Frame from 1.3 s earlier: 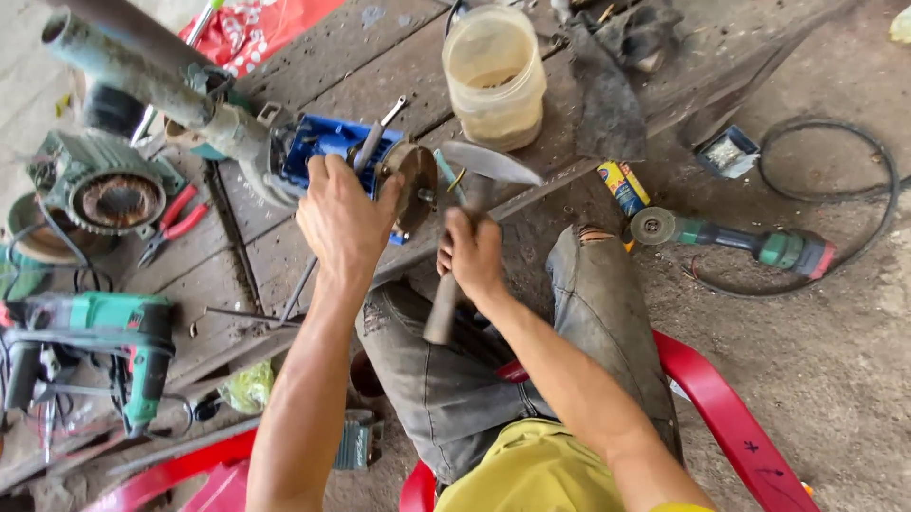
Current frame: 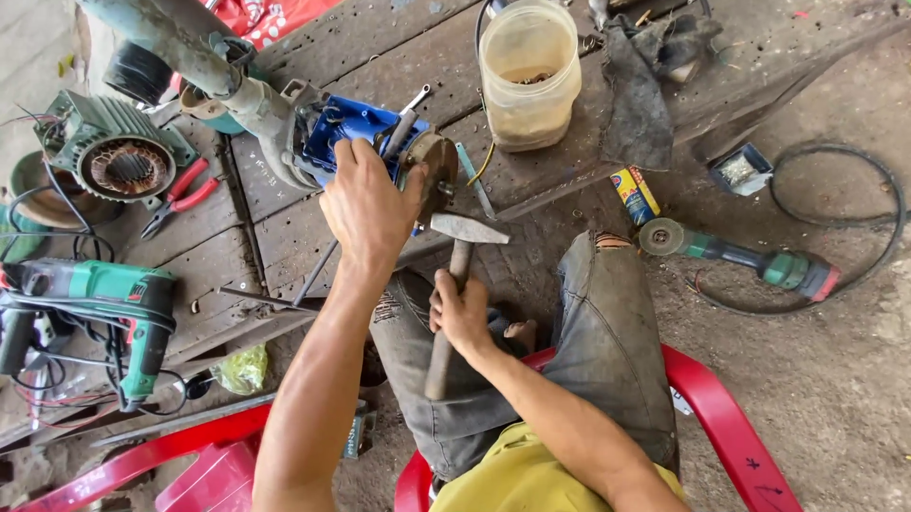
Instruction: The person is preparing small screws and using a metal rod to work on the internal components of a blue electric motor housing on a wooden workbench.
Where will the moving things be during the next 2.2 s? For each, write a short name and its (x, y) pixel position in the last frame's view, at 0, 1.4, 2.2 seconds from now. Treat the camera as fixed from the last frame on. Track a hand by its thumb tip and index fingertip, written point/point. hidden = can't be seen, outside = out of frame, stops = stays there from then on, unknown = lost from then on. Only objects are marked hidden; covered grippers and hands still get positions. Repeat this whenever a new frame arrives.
hammer with wooden handle: (454, 292) (636, 99) (636, 99)
metal T-handle socket wrench rod: (350, 219) (339, 244) (523, 207)
left hand: (420, 178)/(375, 168) (350, 237)/(415, 203) (443, 167)/(461, 147)
right hand: (443, 274)/(442, 300) (578, 195)/(588, 147) (609, 300)/(608, 220)

